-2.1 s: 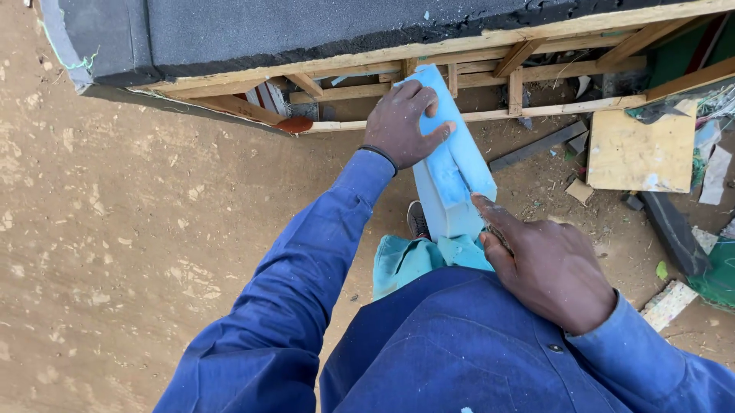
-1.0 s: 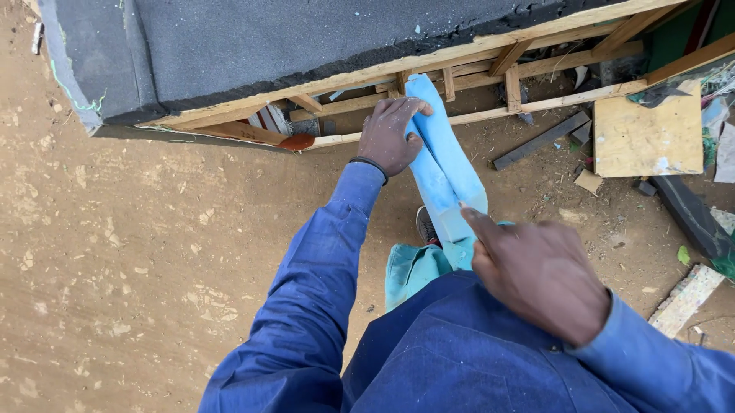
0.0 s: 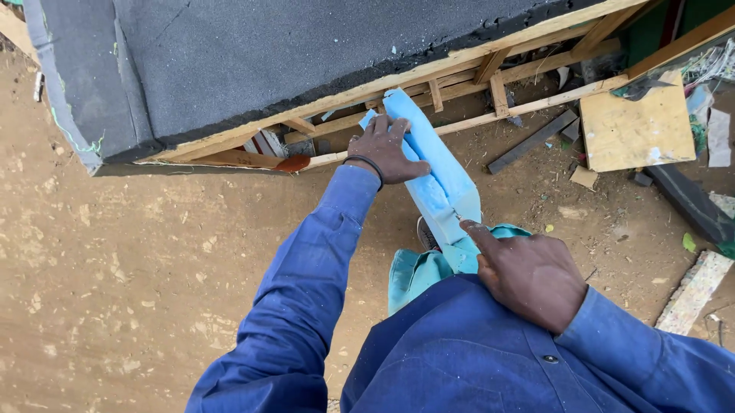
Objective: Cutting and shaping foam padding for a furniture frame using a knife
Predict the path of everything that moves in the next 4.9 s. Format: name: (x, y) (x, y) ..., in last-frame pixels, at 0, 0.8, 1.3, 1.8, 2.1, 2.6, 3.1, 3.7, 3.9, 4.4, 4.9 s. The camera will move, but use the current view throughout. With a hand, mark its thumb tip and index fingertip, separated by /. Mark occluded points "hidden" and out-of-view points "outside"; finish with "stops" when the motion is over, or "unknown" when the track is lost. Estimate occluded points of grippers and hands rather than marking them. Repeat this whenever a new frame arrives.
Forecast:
light blue foam block: (436, 174) (423, 162) (429, 162) (425, 170) (439, 171) (442, 170) (440, 173) (437, 170) (425, 172) (414, 172) (408, 169)
knife: (455, 212) (424, 184) (429, 182) (440, 213) (458, 225) (447, 194) (448, 191) (456, 202) (461, 224) (438, 201) (420, 186)
left hand: (426, 167)/(407, 130) (414, 164)/(400, 120) (418, 168)/(407, 120) (412, 174)/(401, 123) (423, 153)/(411, 142) (422, 157)/(434, 138) (415, 159)/(432, 135) (408, 162)/(430, 131) (405, 139)/(400, 136) (397, 125)/(371, 141) (403, 130)/(367, 149)
right hand: (484, 258)/(469, 227) (436, 217)/(430, 196) (452, 218)/(444, 202) (471, 260)/(456, 236) (483, 274)/(465, 229) (468, 236)/(457, 211) (477, 242)/(467, 217) (491, 260)/(477, 229) (511, 293)/(491, 254) (463, 244)/(451, 218) (432, 210)/(433, 200)

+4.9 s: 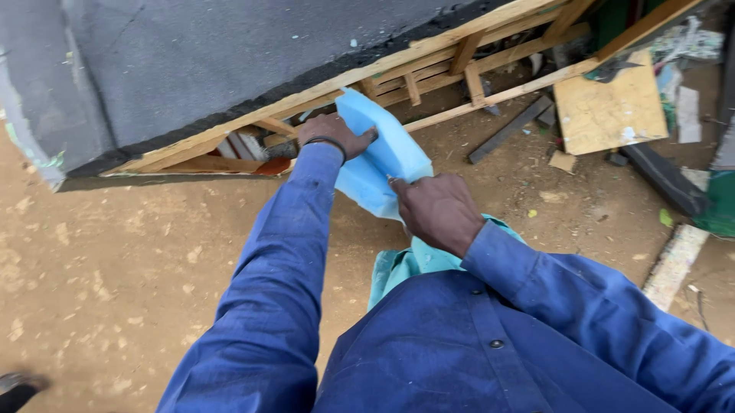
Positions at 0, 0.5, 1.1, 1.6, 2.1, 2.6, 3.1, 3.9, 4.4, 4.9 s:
light blue foam block: (379, 163) (393, 162) (395, 165) (397, 168) (395, 167) (399, 167) (399, 164) (409, 165) stops
knife: (388, 178) (402, 184) (419, 197) (420, 211) (403, 188) (410, 199) (417, 220) (416, 194) (419, 189) (427, 199)
left hand: (370, 124)/(336, 146) (384, 123)/(349, 143) (382, 123)/(353, 156) (375, 151)/(377, 139) (370, 163)/(375, 132) (373, 161)/(366, 118) (371, 143)/(369, 140) (395, 136)/(368, 113) (407, 144)/(365, 139) (405, 141)/(361, 139)
right hand: (401, 201)/(402, 191) (421, 218)/(416, 206) (443, 232)/(433, 218) (445, 249)/(431, 224) (426, 220)/(415, 203) (437, 244)/(426, 222) (445, 258)/(434, 233) (441, 232)/(431, 208) (439, 225)/(434, 210) (454, 238)/(447, 220)

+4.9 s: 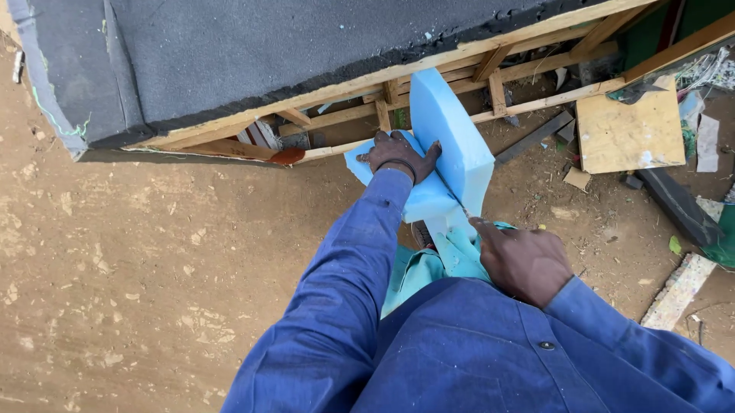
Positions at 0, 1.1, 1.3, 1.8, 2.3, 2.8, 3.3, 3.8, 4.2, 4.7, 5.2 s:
knife: (461, 204) (456, 192) (456, 205) (462, 213) (469, 216) (457, 203) (461, 220) (463, 228) (467, 234) (474, 240) (454, 203)
left hand: (440, 143)/(392, 137) (427, 148)/(438, 124) (418, 148)/(434, 121) (430, 139)/(439, 116) (438, 128)/(414, 132) (444, 134)/(406, 141) (448, 131)/(409, 154) (440, 128)/(409, 156) (443, 129)/(408, 157) (435, 150)/(421, 153) (435, 147)/(413, 162)
right hand: (486, 246)/(479, 227) (470, 229)/(466, 210) (475, 245)/(468, 222) (478, 255)/(473, 232) (491, 265)/(483, 234) (480, 243)/(473, 225) (484, 258)/(476, 237) (493, 272)/(482, 246) (496, 280)/(483, 251) (513, 293)/(496, 262) (470, 238)/(462, 217)

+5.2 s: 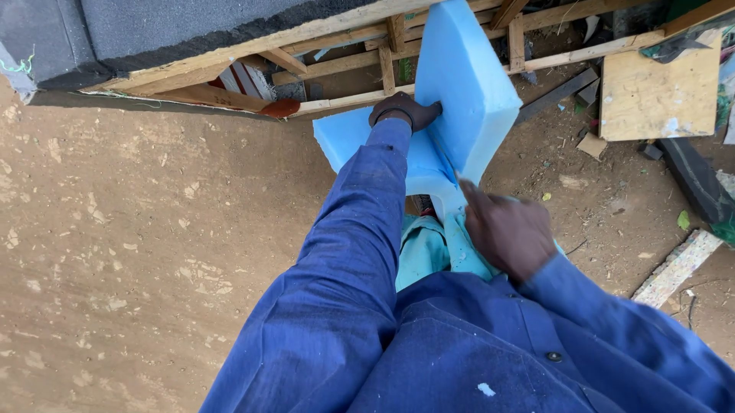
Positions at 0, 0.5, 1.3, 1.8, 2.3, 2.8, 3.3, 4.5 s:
light blue foam block: (439, 140) (436, 138) (440, 142) (442, 133) (432, 122) (425, 126) (431, 115) (436, 122)
knife: (454, 170) (445, 172) (444, 174) (457, 203) (454, 177) (453, 202) (458, 203) (446, 154)
left hand: (438, 103)/(413, 119) (429, 88)/(407, 108) (447, 103)/(409, 129) (436, 143)/(428, 141) (450, 121)/(420, 144) (442, 122)/(408, 156) (451, 105)/(415, 131) (449, 80)/(408, 108)
right hand: (467, 210)/(461, 186) (463, 213)/(458, 193) (461, 215)/(463, 197) (482, 240)/(476, 216) (477, 215)/(472, 196) (469, 242)/(463, 211) (474, 240)/(463, 207) (457, 187)/(455, 170)

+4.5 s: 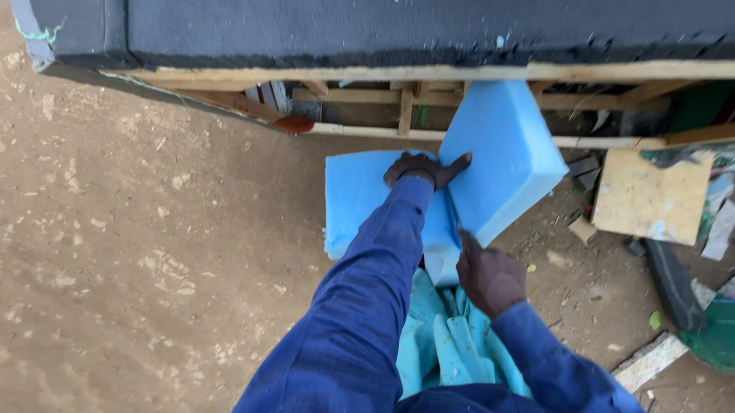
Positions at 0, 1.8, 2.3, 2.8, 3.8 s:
light blue foam block: (454, 189) (444, 194) (449, 199) (449, 201) (451, 209)
knife: (456, 220) (459, 253) (463, 223) (457, 218) (461, 236)
left hand: (477, 156)/(427, 166) (459, 173)/(437, 164) (465, 177)/(424, 174) (461, 178)/(420, 196) (469, 178)/(419, 190)
right hand: (461, 257)/(461, 237) (456, 278)/(462, 260) (474, 254)/(467, 228) (464, 255)/(462, 234) (464, 265)/(462, 241)

